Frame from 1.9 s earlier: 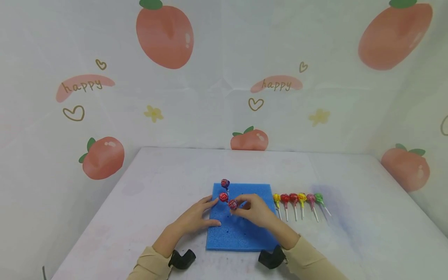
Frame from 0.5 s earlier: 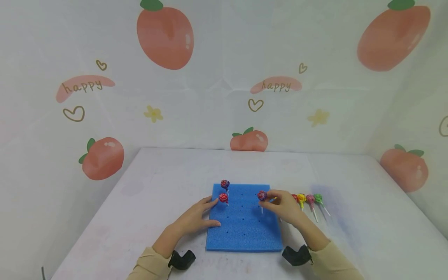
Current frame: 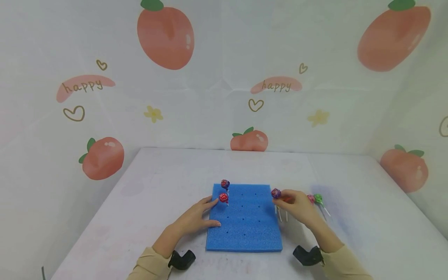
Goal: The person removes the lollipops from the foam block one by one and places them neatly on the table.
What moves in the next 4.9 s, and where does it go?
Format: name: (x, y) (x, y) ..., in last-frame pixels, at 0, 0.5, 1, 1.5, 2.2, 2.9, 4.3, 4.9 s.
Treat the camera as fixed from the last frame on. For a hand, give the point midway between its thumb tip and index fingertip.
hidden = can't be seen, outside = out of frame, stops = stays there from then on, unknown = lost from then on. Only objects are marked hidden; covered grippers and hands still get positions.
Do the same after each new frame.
purple wrapped lollipop: (276, 194) (292, 191) (310, 188) (324, 187) (334, 190) (330, 196) (326, 200) (326, 199)
right hand: (273, 202) (288, 199) (307, 196) (322, 194) (334, 196) (330, 204) (329, 207) (329, 202)

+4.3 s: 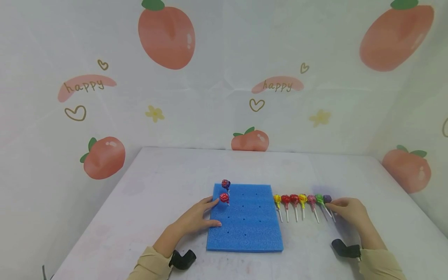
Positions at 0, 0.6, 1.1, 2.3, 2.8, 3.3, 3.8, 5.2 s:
red wrapped lollipop: (225, 198) (225, 198) (225, 198) (225, 198) (225, 200) (227, 199) (231, 195) (253, 192)
right hand: (330, 208) (330, 202) (298, 197) (226, 205) (224, 206) (225, 205) (228, 201) (251, 200)

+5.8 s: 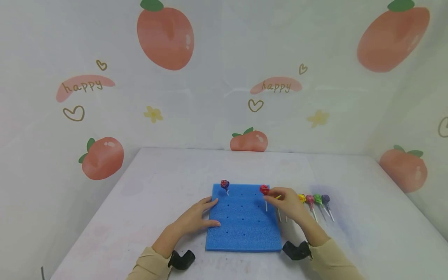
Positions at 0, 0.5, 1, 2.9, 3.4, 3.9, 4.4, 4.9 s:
red wrapped lollipop: (265, 190) (279, 188) (297, 186) (335, 195) (333, 197) stops
right hand: (263, 199) (278, 197) (296, 195) (338, 202) (337, 205) stops

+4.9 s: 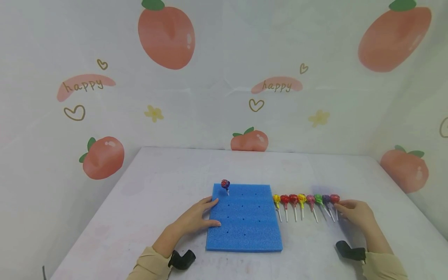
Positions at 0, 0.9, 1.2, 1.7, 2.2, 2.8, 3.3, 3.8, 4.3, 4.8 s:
dark purple wrapped lollipop: (225, 184) (225, 184) (225, 184) (225, 184) (225, 184) (226, 184) (227, 186) (233, 182) (242, 184) (252, 185)
right hand: (337, 206) (313, 192) (286, 193) (252, 196) (233, 194) (224, 193) (224, 193) (230, 191) (241, 193) (251, 195)

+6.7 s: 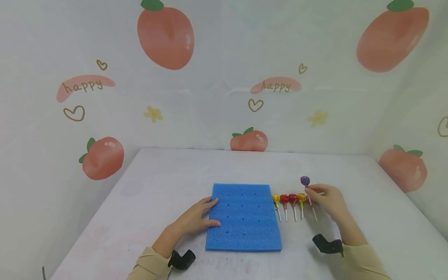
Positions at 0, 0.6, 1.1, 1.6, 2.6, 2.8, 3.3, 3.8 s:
dark purple wrapped lollipop: (305, 181) (328, 184) (339, 190) (344, 194) (344, 198) (343, 198) (342, 199) hidden
right hand: (306, 191) (330, 193) (343, 199) (346, 202) (346, 206) stops

